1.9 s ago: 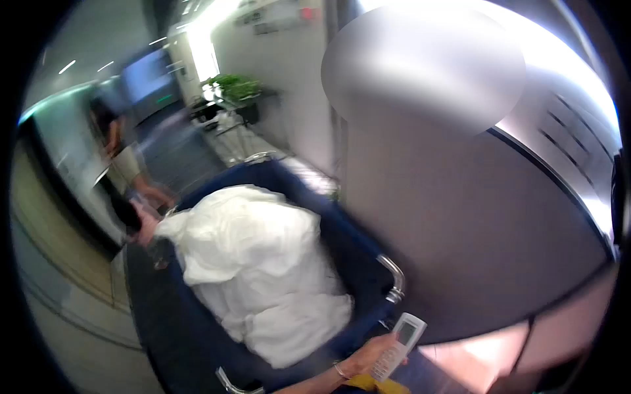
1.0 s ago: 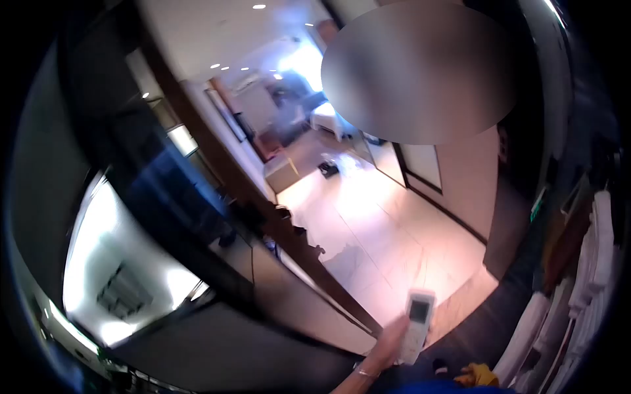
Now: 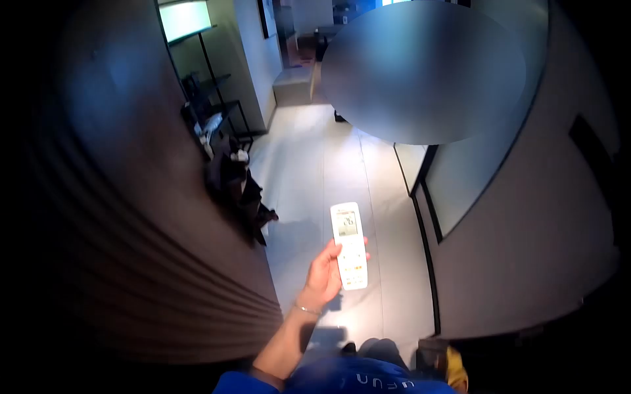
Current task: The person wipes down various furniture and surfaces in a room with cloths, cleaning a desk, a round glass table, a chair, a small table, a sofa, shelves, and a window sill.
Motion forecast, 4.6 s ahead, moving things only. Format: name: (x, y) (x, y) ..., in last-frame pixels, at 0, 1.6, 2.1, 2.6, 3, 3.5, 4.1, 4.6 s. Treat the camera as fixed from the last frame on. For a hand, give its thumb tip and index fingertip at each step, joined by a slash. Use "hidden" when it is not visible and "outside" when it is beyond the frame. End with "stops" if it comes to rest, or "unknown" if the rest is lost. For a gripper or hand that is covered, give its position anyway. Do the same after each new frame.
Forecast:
white remote control: (349, 246) (314, 69) (298, 73) (297, 71) (301, 59) (315, 56) (304, 69) (306, 75)
left hand: (336, 244)/(352, 231) (311, 64)/(314, 66) (297, 70)/(298, 72) (297, 69)/(299, 70) (300, 57)/(301, 58) (314, 53)/(314, 54) (304, 67)/(303, 69) (306, 74)/(305, 75)
right hand: (451, 335)/(443, 335) (382, 114)/(381, 118) (336, 75)/(335, 79) (333, 68)/(334, 71) (335, 64)/(335, 67) (349, 60)/(349, 63) (329, 60)/(329, 62) (323, 62)/(323, 63)

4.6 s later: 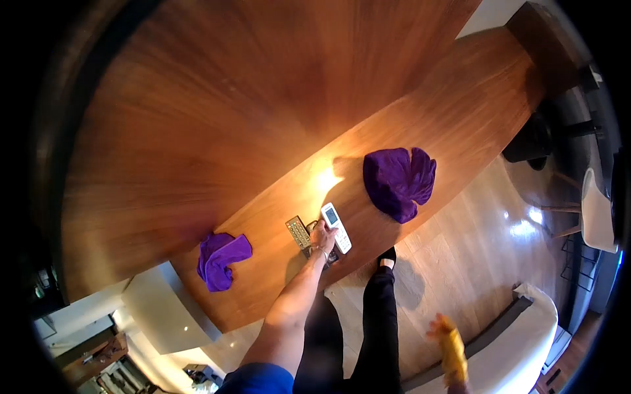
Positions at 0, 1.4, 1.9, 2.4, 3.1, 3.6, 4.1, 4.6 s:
white remote control: (336, 228) (323, 243) stops
purple cloth: (221, 259) (240, 245) (392, 153) (396, 156) (436, 80) (437, 82) (431, 132) (478, 115)
dark purple cloth: (399, 182) (437, 156) (484, 125) (433, 60) (488, 55) (526, 94) (510, 166) (529, 168)
left hand: (338, 230)/(330, 226) (245, 258)/(220, 248) (413, 163)/(398, 137) (419, 157)/(404, 143) (463, 85)/(449, 70) (463, 84)/(452, 68) (452, 136)/(451, 124) (508, 131)/(502, 114)
right hand: (439, 328)/(440, 316) (431, 166)/(436, 144) (481, 126)/(490, 114) (433, 67)/(425, 57) (483, 57)/(479, 48) (524, 86)/(533, 90) (508, 168)/(505, 167) (532, 163)/(532, 167)

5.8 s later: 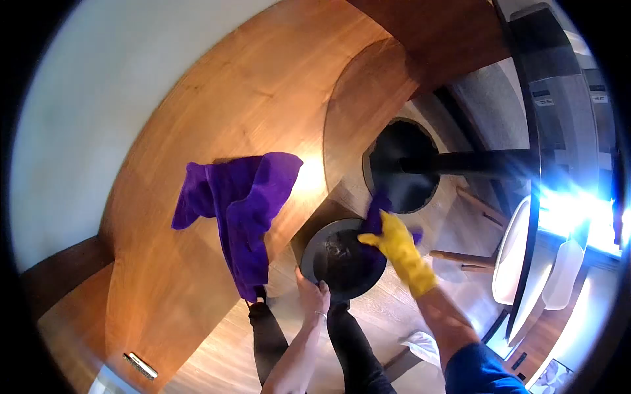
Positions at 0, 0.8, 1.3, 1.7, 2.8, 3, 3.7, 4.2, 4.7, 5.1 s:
purple cloth: (240, 205) (238, 229) (502, 245) (564, 362) (558, 279) stops
dark purple cloth: (385, 223) (506, 367) (581, 250) (583, 222) (582, 109) (558, 40) (585, 90) (594, 152) (610, 214) (587, 149)
round black trash bin: (342, 258) (342, 233) stops
black tissue box: hidden (539, 41) (539, 41) (539, 41) (565, 58) hidden hidden hidden hidden hidden
left hand: (323, 283)/(296, 269) (230, 244)/(224, 203) unknown
right hand: (361, 239)/(372, 215) (512, 365)/(509, 358) (580, 232)/(589, 224) (580, 242)/(587, 221) (573, 86)/(576, 84) unknown

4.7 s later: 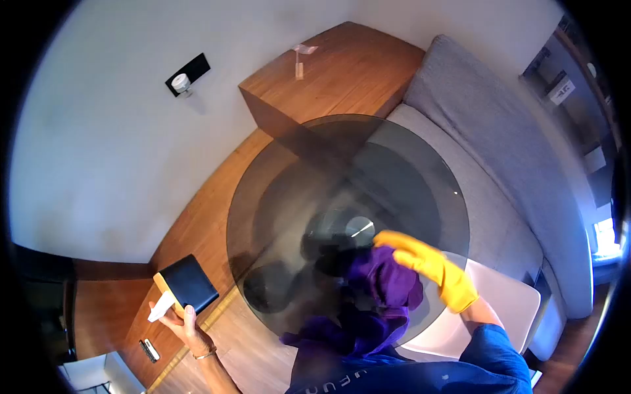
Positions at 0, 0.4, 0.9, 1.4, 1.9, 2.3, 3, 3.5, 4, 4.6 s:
purple cloth: (345, 337) (345, 337) (345, 337) (345, 337) (345, 337) (345, 337) (345, 337) (345, 337) (345, 337) (234, 356)
dark purple cloth: (385, 278) (384, 219) (272, 273) (329, 201) (355, 155) (376, 200) (395, 135) (339, 244) (438, 243) (261, 250)
black tissue box: (187, 285) (185, 297) (180, 304) (198, 274) (184, 284) (175, 278) (204, 299) (304, 165) (359, 170) (359, 170)
yellow wooden tissue box lid: (169, 295) (168, 304) (165, 313) (182, 279) (171, 289) (161, 284) (246, 205) (306, 156) (363, 160) (363, 160)
white tissue: (161, 306) (159, 311) (157, 322) (175, 289) (163, 300) (155, 292) hidden hidden (364, 159) (364, 159)
left hand: (186, 307)/(152, 300) (184, 312)/(151, 308) (192, 322)/(149, 321) (210, 298)/(155, 284) (201, 302)/(145, 294) (195, 295)/(137, 287) (215, 307)/(157, 300) (326, 182)/(282, 141) (396, 275)/(398, 228) (230, 364)/(230, 357)
right hand: (395, 259)/(389, 237) (385, 198)/(389, 170) (272, 279)/(259, 276) (317, 211)/(310, 204) (334, 151)/(334, 134) (361, 192)/(359, 180) (380, 124)/(387, 109) (337, 253)/(320, 246) (439, 257)/(446, 235) (248, 268)/(234, 257)

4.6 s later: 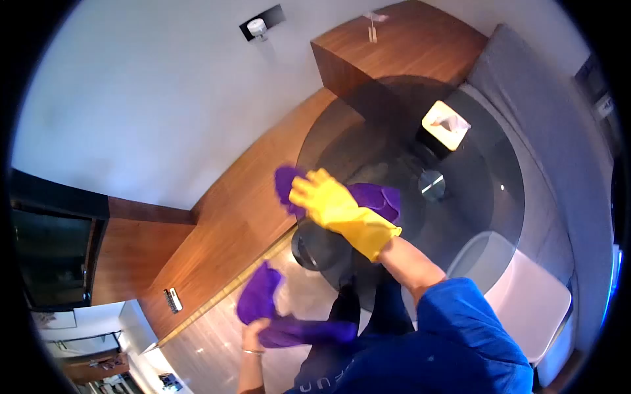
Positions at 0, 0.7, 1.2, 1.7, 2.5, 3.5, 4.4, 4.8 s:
purple cloth: (274, 313) (290, 323) (318, 346) (395, 335) (500, 226) stops
dark purple cloth: (333, 197) (368, 243) (418, 227) (480, 285) (455, 266) (503, 253) (501, 267) (514, 276)
black tissue box: (439, 135) (439, 135) (439, 135) (439, 135) (439, 135) (428, 133) (447, 172) (493, 204)
yellow wooden tissue box lid: (446, 125) (446, 125) (446, 125) (446, 125) (446, 125) (429, 127) (445, 168) (492, 200)
white tissue: (451, 123) (451, 123) (451, 123) (451, 123) (451, 123) (422, 129) (421, 162) (470, 202)
left hand: (266, 323)/(266, 314) (282, 346)/(278, 328) (322, 361)/(316, 344) (413, 355)/(425, 337) (440, 332)/(440, 321) (422, 136)/(401, 106) (445, 164)/(435, 157) (492, 202)/(488, 184)
right hand: (315, 216)/(302, 200) (363, 263)/(351, 249) (405, 238)/(406, 223) (490, 291)/(486, 286) (488, 275)/(483, 265) (522, 238)/(532, 244) (526, 277)/(523, 275) (546, 281)/(539, 268)

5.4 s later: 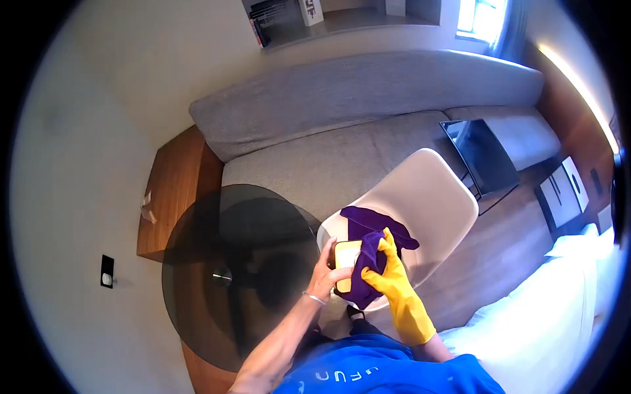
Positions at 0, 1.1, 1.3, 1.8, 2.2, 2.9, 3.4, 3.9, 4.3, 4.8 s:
dark purple cloth: (369, 268) (366, 296) (366, 295) (398, 255) (410, 251) (362, 267) stops
black tissue box: (351, 269) (347, 303) (343, 304) (255, 286) (221, 280) (207, 286) (222, 302) (211, 300) (197, 288) (180, 290)
yellow wooden tissue box lid: (347, 264) hidden hidden (252, 282) (217, 278) (203, 280) (206, 294) (197, 295) (209, 283) (230, 280)
white tissue: hidden hidden hidden (359, 254) (380, 242) (355, 243) stops
left hand: (352, 270)/(337, 238) (353, 282)/(355, 279) (347, 289)/(348, 278) (237, 284)/(244, 266) (208, 268)/(206, 258) (210, 303)/(190, 283) (241, 307)/(216, 292) (237, 311)/(208, 288) (208, 297)/(189, 282) (196, 305)/(194, 301)
right hand: (363, 273)/(375, 243) (366, 275)/(363, 263) (368, 269)/(364, 263) (400, 215)/(398, 210) (419, 212)/(417, 205) (205, 303)/(198, 280) (211, 314)/(199, 303) (194, 293)/(195, 289) (205, 273)/(205, 263) (239, 307)/(235, 295)

